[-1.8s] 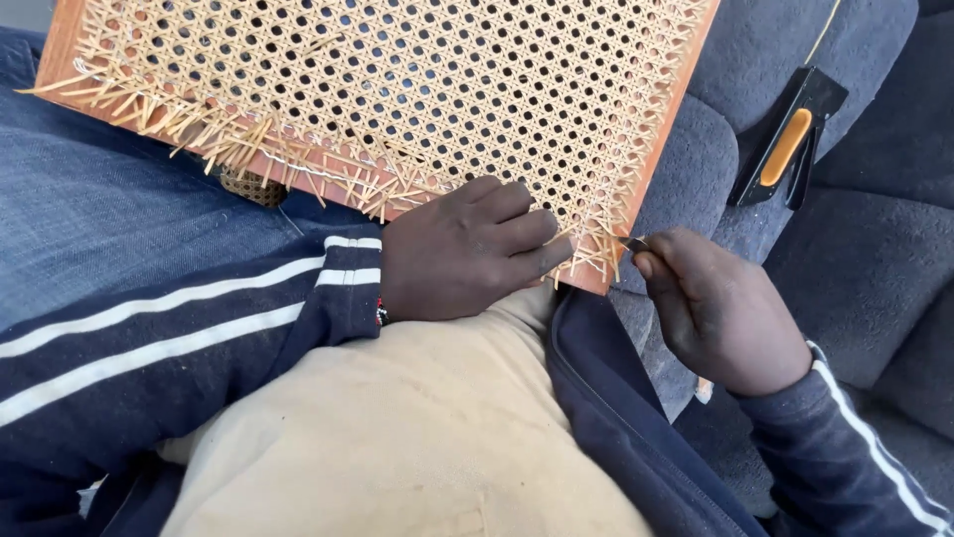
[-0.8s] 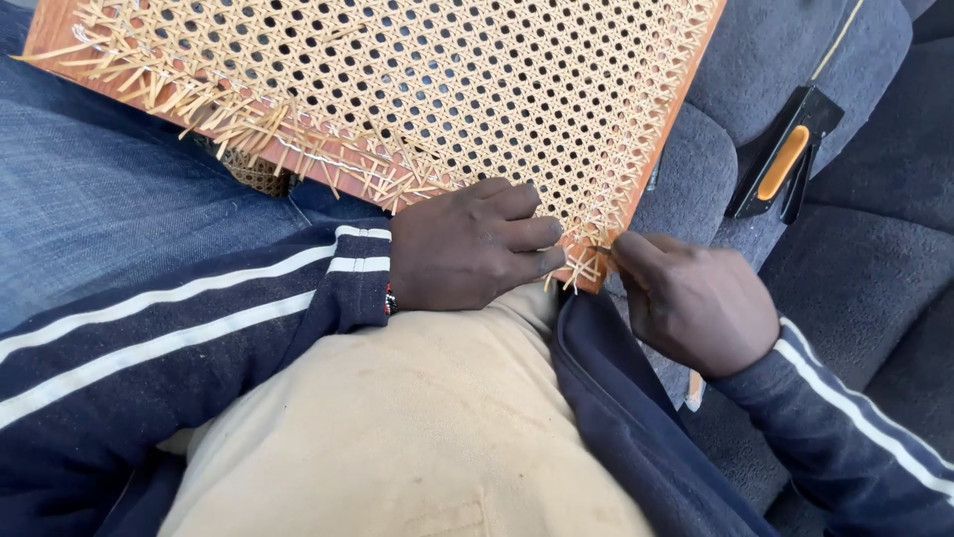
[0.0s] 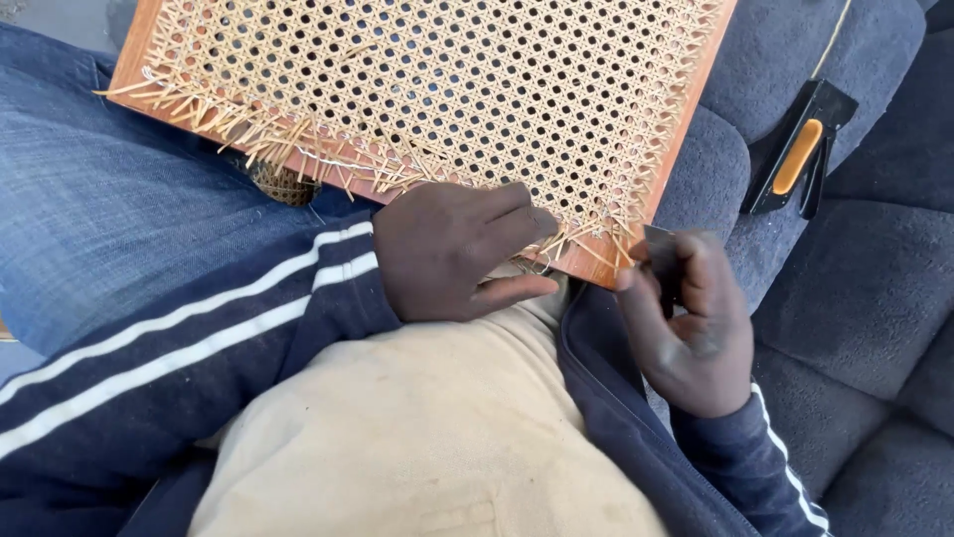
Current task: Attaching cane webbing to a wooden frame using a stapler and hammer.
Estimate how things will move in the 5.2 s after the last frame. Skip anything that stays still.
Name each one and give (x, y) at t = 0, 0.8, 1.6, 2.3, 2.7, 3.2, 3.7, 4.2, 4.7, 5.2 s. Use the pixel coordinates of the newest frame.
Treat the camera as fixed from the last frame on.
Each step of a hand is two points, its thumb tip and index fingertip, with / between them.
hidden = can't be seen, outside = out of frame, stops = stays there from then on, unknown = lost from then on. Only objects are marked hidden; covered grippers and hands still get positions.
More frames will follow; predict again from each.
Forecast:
wooden frame with woven cane webbing: (447, 75) (453, 83) (441, 83) (435, 87) (437, 90) (429, 91) (424, 87) (419, 68) (439, 61) (434, 51)
small flat metal cutting blade: (656, 246) (621, 277) (562, 249) (626, 206) (588, 227) (586, 227) (584, 226) (582, 225) (587, 159) (544, 150)
left hand: (553, 290)/(551, 235) (551, 260)/(562, 249) (391, 226)/(363, 242) (567, 256)/(547, 218) (562, 248)/(535, 249) (552, 240)/(530, 246) (538, 241)/(523, 246) (507, 260)/(493, 266) (416, 228)/(401, 114) (452, 226)/(461, 219)
right hand: (626, 272)/(641, 260) (588, 283)/(598, 297) (566, 262)/(549, 232) (639, 231)/(629, 210) (637, 244)/(571, 207) (630, 229)/(556, 209) (629, 235)/(562, 210) (622, 237)/(582, 209) (602, 182)/(594, 147) (560, 172)/(550, 106)

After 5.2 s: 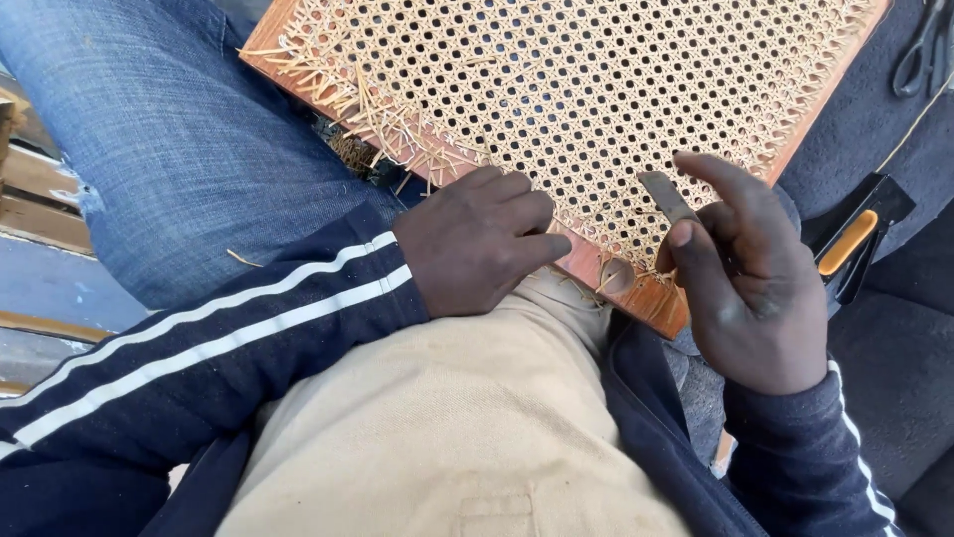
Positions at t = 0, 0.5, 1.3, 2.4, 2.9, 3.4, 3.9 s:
wooden frame with woven cane webbing: (581, 90) (582, 76) (601, 66) (590, 42) (602, 29) outside outside
small flat metal cutting blade: (669, 201) (616, 204) (754, 161) (720, 124) (685, 128) (378, 50) (325, 38)
thin white string: hidden (407, 170) (296, 161) (278, 129) (291, 209) (274, 203) hidden
left hand: (545, 249)/(554, 245) (490, 250)/(483, 203) unknown
right hand: (682, 226)/(684, 162) (598, 255)/(604, 252) (708, 198)/(718, 191) (666, 162)/(694, 110) (662, 186)/(654, 130) (408, 74)/(391, 48) (340, 69)/(353, 51)

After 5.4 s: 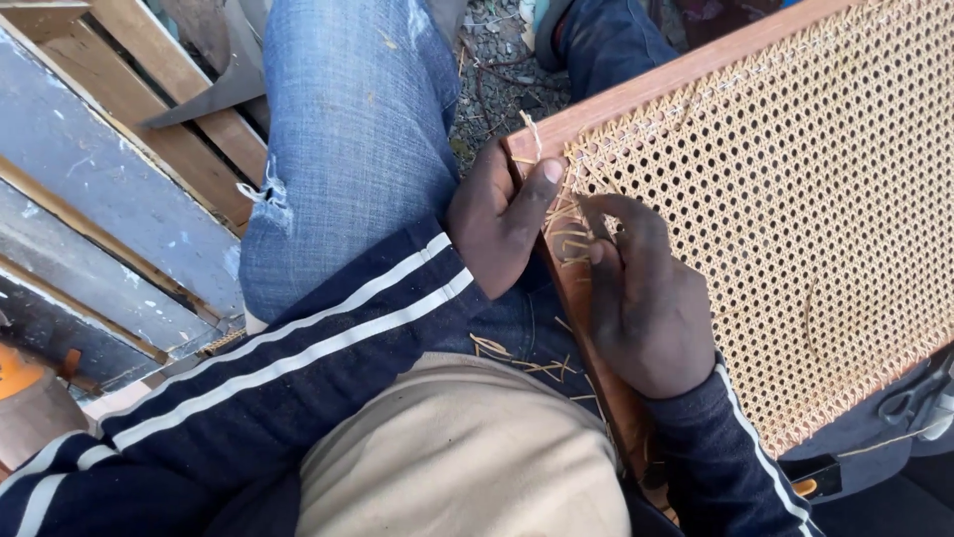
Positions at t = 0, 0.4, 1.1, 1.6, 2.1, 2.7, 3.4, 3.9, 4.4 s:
wooden frame with woven cane webbing: (775, 216) (777, 208) (774, 204) (768, 186) (753, 177) (760, 181) (761, 169) (773, 186) (771, 185)
small flat metal cutting blade: (596, 224) (577, 179) (601, 221) (580, 168) (571, 163) (571, 165) (577, 189) (602, 218) (588, 206)
left hand: (553, 167)/(549, 151) (556, 166)/(551, 147) (553, 164)/(550, 150) (574, 182)/(554, 137) (571, 183)/(549, 140) (547, 172)/(552, 146) (548, 160)/(537, 130) (585, 187)/(554, 149) (576, 209)/(556, 140)
right hand: (602, 249)/(608, 201) (590, 220)/(590, 178) (610, 251)/(623, 197) (584, 190)/(607, 197) (574, 188)/(597, 197) (574, 190)/(594, 200) (586, 216)/(597, 230) (603, 240)/(614, 259) (595, 228)/(610, 244)

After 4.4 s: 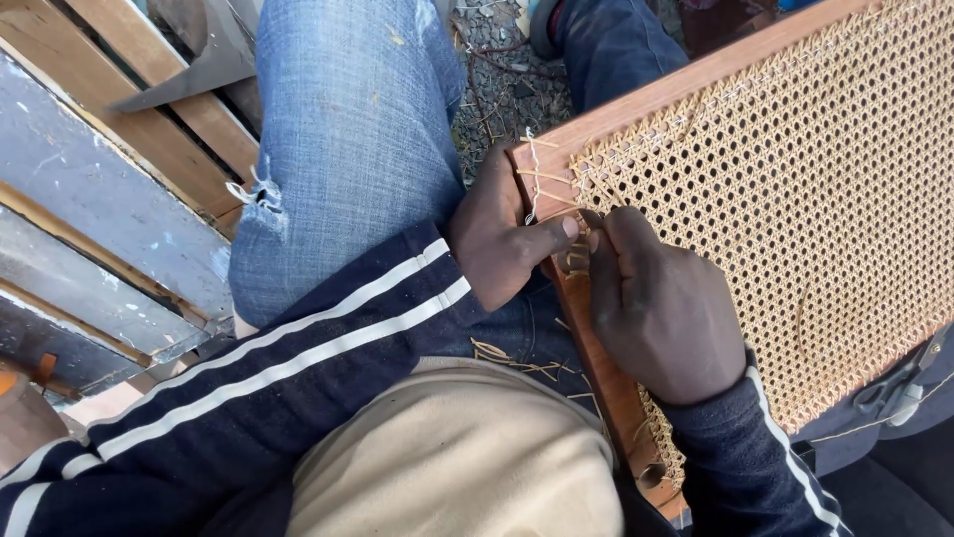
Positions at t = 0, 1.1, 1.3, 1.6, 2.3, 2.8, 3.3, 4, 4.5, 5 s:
wooden frame with woven cane webbing: (775, 209) (788, 228) (794, 230) (786, 222) (745, 195) (749, 223) (766, 220) (795, 258) (783, 246) (783, 254)
small flat metal cutting blade: (592, 222) (628, 273) (617, 268) (606, 261) (581, 247) (592, 265) (603, 294) (624, 291) (617, 296) (626, 307)
left hand: (579, 224)/(559, 151) (572, 255)/(567, 156) (601, 249)/(555, 162) (575, 246)/(552, 156) (574, 239)/(523, 158) (570, 240)/(530, 157) (576, 244)/(542, 160) (602, 277)/(568, 178) (594, 277)/(569, 174) (607, 293)/(550, 191)
right hand: (598, 245)/(613, 260) (629, 300)/(639, 320) (621, 292)/(630, 306) (615, 282)/(623, 310) (614, 271)/(619, 296) (599, 291)/(619, 313) (602, 315)/(622, 348) (626, 312)/(635, 339) (620, 317)/(634, 345) (629, 329)/(621, 333)

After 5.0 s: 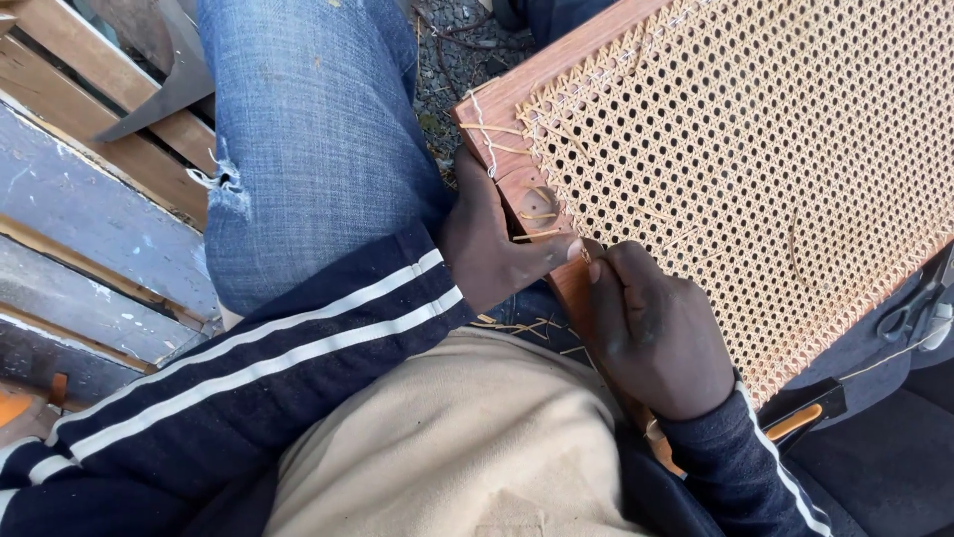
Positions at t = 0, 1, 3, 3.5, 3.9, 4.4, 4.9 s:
wooden frame with woven cane webbing: (745, 172) (759, 196) hidden hidden hidden (601, 152) (759, 249)
small flat metal cutting blade: (593, 251) hidden hidden hidden hidden hidden (822, 500)
left hand: (576, 242)/(505, 147) (507, 244)/(524, 169) (607, 466)/(679, 413) unknown
right hand: (597, 272)/(594, 279) (735, 330)/(724, 320) unknown

